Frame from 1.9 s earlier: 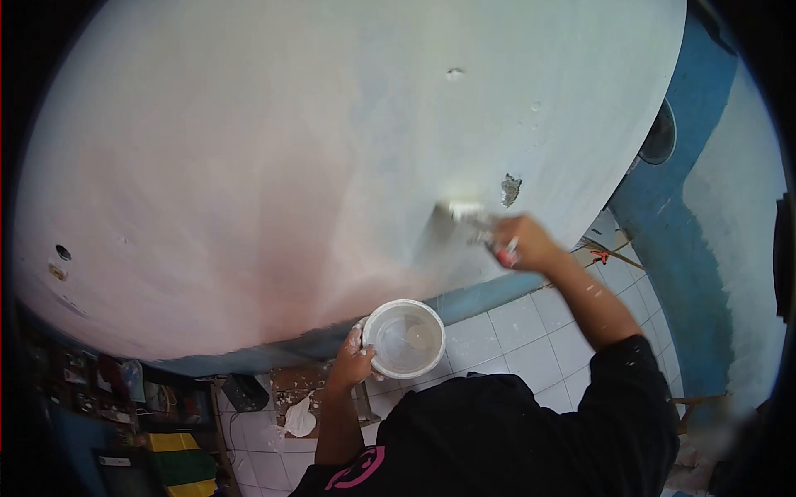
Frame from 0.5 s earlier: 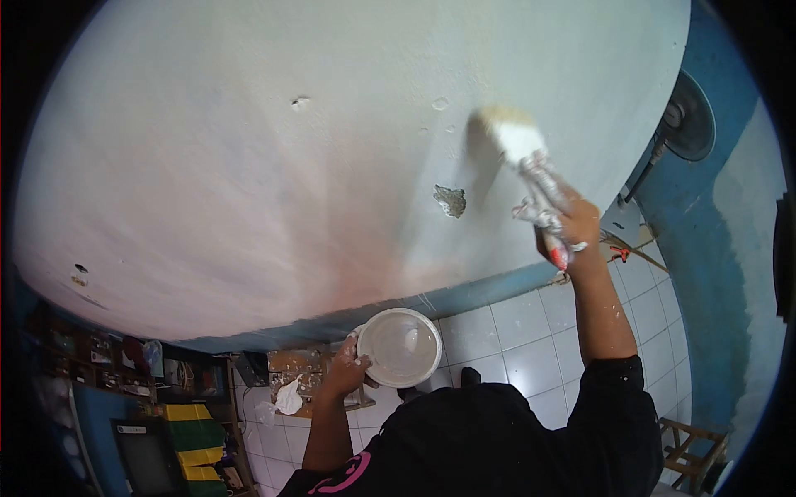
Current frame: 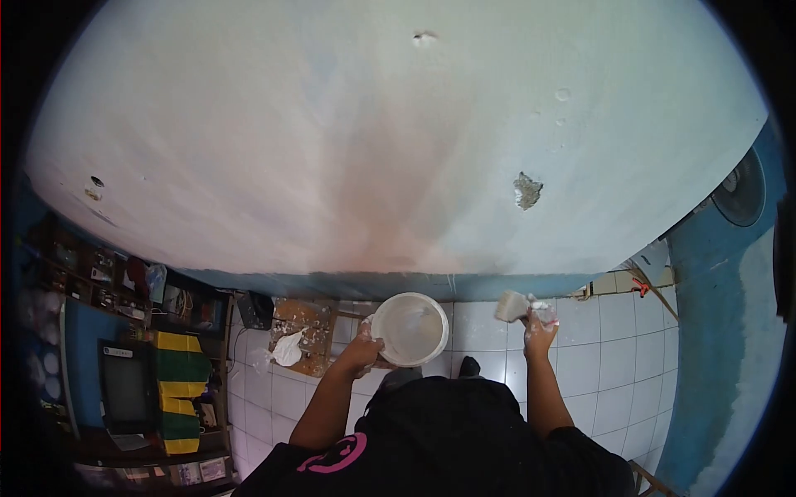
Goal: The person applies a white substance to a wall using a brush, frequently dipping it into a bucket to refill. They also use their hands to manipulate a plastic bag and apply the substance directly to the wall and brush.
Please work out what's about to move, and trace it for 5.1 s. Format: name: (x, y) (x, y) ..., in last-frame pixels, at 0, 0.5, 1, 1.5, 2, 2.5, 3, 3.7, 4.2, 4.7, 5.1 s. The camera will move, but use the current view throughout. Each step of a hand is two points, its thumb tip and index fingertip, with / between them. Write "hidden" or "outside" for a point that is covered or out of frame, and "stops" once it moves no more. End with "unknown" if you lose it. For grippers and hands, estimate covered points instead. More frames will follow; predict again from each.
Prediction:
white plastic bucket: (409, 329) (350, 296) (324, 297) (319, 295) (327, 294) (362, 301) (408, 302) (390, 311) (353, 306) (321, 307) (325, 310)
wide paintbrush with red handle tip: (525, 308) (468, 230) (436, 210) (416, 216) (422, 249) (446, 301) (419, 300) (393, 311) (380, 284) (412, 240) (431, 258)
left hand: (383, 342)/(378, 319) (333, 314)/(334, 297) (301, 303)/(315, 302) (297, 300)/(310, 295) (306, 301)/(315, 289) (339, 306)/(340, 289) (388, 314)/(380, 292) (381, 329)/(369, 309) (336, 320)/(331, 301) (302, 314)/(302, 294) (305, 318)/(304, 298)
right hand: (531, 306)/(534, 301) (467, 255)/(475, 245) (426, 251)/(431, 225) (429, 243)/(437, 221) (433, 253)/(435, 248) (449, 298)/(454, 294) (422, 310)/(420, 302) (393, 316)/(393, 310) (396, 291)/(396, 282) (416, 258)/(433, 249) (430, 281)/(439, 274)

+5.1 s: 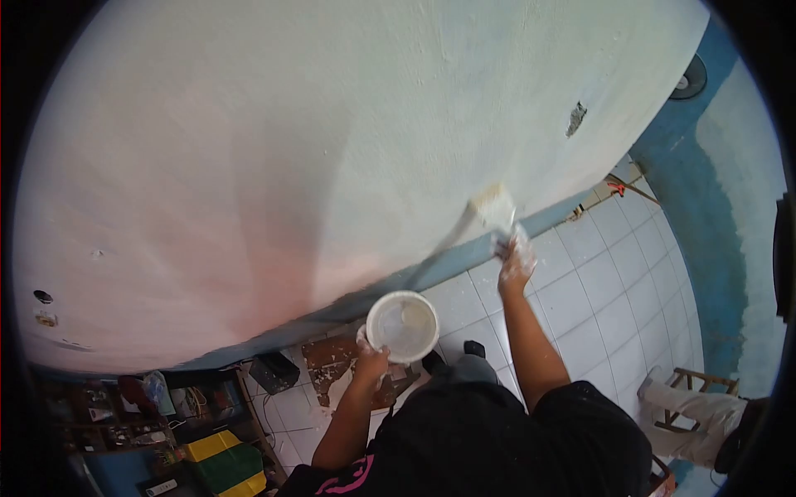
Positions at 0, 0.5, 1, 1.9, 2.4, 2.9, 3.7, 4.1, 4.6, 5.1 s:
white plastic bucket: (403, 327) (425, 329) (431, 334) (385, 358) (341, 378) (364, 370) (434, 307) (428, 311) (423, 306) (392, 323)
wide paintbrush with red handle tip: (502, 217) (561, 148) (542, 180) (512, 156) (419, 127) (433, 215) (576, 106) (495, 228) (480, 168) (464, 173)
left hand: (387, 347)/(369, 326) (411, 352)/(394, 337) (420, 358)/(400, 341) (371, 380)/(354, 356) (326, 397)/(310, 372) (341, 384)/(331, 359) (408, 329)/(391, 305) (405, 332)/(381, 309) (399, 328)/(375, 308) (369, 344)/(352, 323)
right hand: (516, 239)/(514, 230) (584, 190)/(574, 171) (563, 193)/(555, 186) (538, 201)/(533, 178) (463, 201)/(455, 157) (475, 216)/(466, 211) (620, 132)/(595, 119) (497, 252)/(495, 248) (501, 213)/(496, 196) (510, 198)/(499, 181)

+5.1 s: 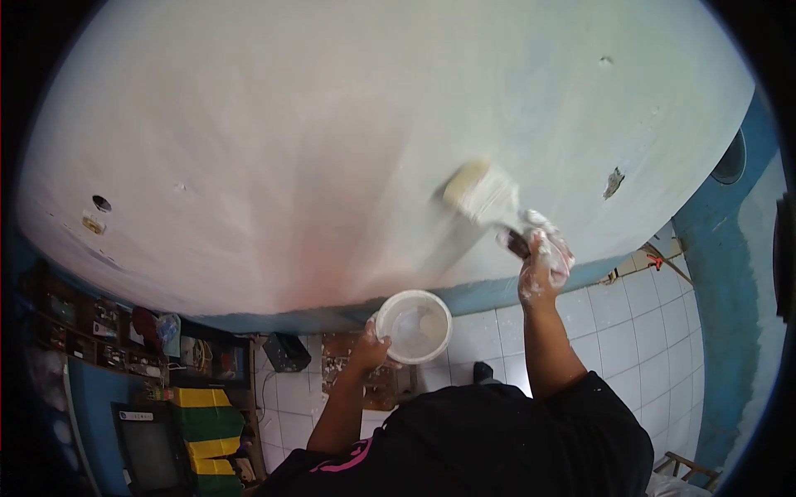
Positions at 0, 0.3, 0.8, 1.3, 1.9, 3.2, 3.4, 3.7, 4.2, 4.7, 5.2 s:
white plastic bucket: (413, 327) (387, 344) (349, 343) (346, 339) (339, 337) (262, 374) (254, 384) (253, 383) (259, 364) (275, 337) (255, 327)
wide paintbrush with red handle tip: (500, 210) (480, 271) (428, 222) (366, 136) (144, 193) (238, 393) (254, 384) (258, 386) (249, 361) (276, 303) (201, 234)
left hand: (388, 339)/(378, 318) (362, 353)/(357, 329) (326, 354)/(323, 331) (322, 350)/(317, 326) (320, 358)/(304, 337) (253, 385)/(242, 365) (246, 394)/(237, 376) (246, 397)/(236, 381) (252, 380)/(243, 366) (262, 354)/(252, 338) (240, 342)/(233, 322)
right hand: (532, 237)/(526, 222) (480, 291)/(482, 282) (442, 262)/(445, 242) (390, 186)/(395, 162) (170, 216)/(163, 204) (246, 394)/(240, 393) (256, 387)/(253, 379) (257, 390)/(255, 380) (253, 364)/(249, 351) (295, 283)/(285, 287) (211, 260)/(205, 236)

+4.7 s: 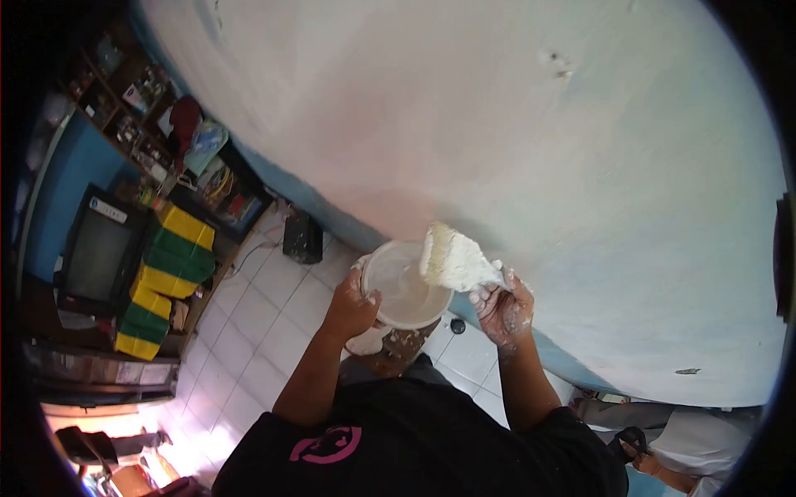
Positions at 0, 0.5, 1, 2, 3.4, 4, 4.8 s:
white plastic bucket: (407, 285) (405, 265) (408, 274) (433, 312) (455, 336) (435, 375) (535, 396)
wide paintbrush with red handle tip: (466, 267) (619, 212) (660, 209) (683, 126) (618, 243) (766, 243) (670, 350)
left hand: (375, 292)/(369, 261) (366, 266)/(367, 230) (372, 272)/(370, 240) (402, 322)/(393, 289) (423, 342)/(425, 307) (406, 377)/(409, 345) (512, 400)/(519, 369)
right hand: (515, 274)/(497, 263) (649, 297)/(671, 272) (665, 249)/(657, 214) (653, 217)/(659, 163) (605, 293)/(606, 259) (727, 289)/(736, 265) (665, 371)/(668, 360)

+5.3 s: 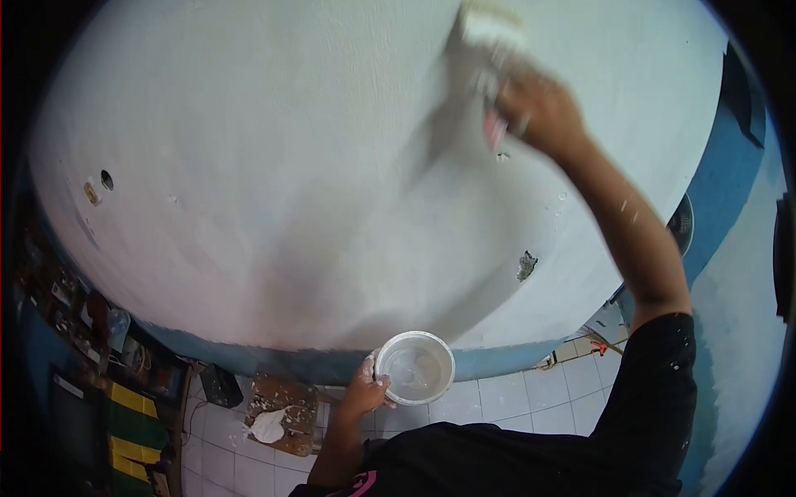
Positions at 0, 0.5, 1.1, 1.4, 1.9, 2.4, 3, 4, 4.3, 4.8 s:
white plastic bucket: (414, 368) (403, 355) (365, 354) (344, 355) (340, 340) (382, 330) (388, 344) (397, 361) (407, 364) (405, 374)
wide paintbrush with red handle tip: (491, 60) (435, 341) (368, 357) (357, 356) (398, 328) (443, 176) (425, 248) (415, 252) (472, 170) (470, 196)
left hand: (386, 377)/(380, 352) (376, 363)/(370, 342) (344, 361)/(340, 338) (325, 358)/(320, 331) (313, 338)/(320, 316) (352, 328)/(358, 305) (358, 341)/(359, 318) (369, 358)/(369, 335) (380, 366)/(377, 344) (378, 377)/(375, 356)
right hand: (492, 109)/(480, 90) (462, 355)/(444, 341) (366, 363)/(368, 357) (349, 360)/(351, 355) (430, 332)/(413, 326) (447, 226)/(440, 202) (441, 272)/(426, 251) (416, 294)/(413, 276) (479, 223)/(461, 192) (471, 238)/(461, 217)

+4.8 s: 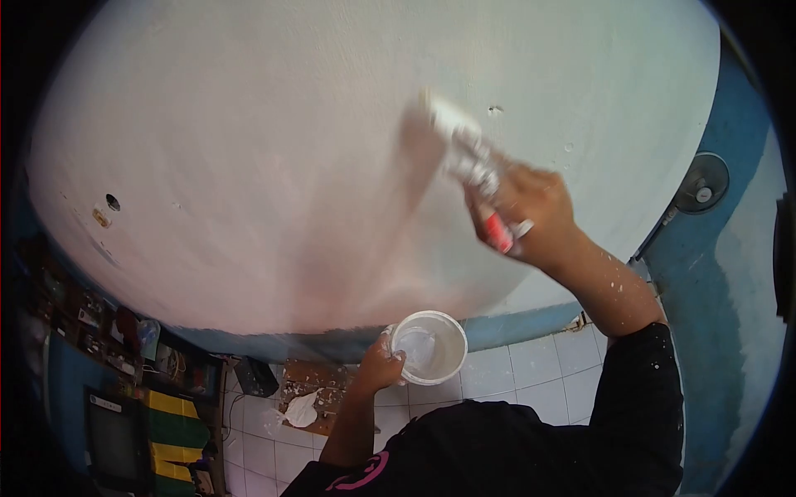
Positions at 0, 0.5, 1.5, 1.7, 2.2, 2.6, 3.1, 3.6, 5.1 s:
white plastic bucket: (428, 348) (420, 362) (404, 376) (403, 378) (415, 379) (435, 363) (438, 354) (442, 350) (356, 331)
wide paintbrush with red handle tip: (465, 154) (467, 145) (428, 261) (435, 165) (432, 221) (446, 244) (500, 308) (441, 348) (365, 325)
left hand: (400, 353)/(397, 332) (395, 367)/(394, 347) (376, 380)/(373, 356) (377, 380)/(372, 357) (385, 373)/(378, 351) (404, 358)/(401, 346) (409, 357)/(406, 330) (414, 357)/(416, 325) (334, 332)/(331, 312)
right hand: (473, 199)/(457, 177) (458, 202)/(448, 188) (445, 277)/(434, 272) (452, 208)/(433, 205) (452, 247)/(436, 239) (457, 289)/(454, 277) (514, 313)/(506, 304) (442, 352)/(448, 342) (362, 325)/(372, 324)

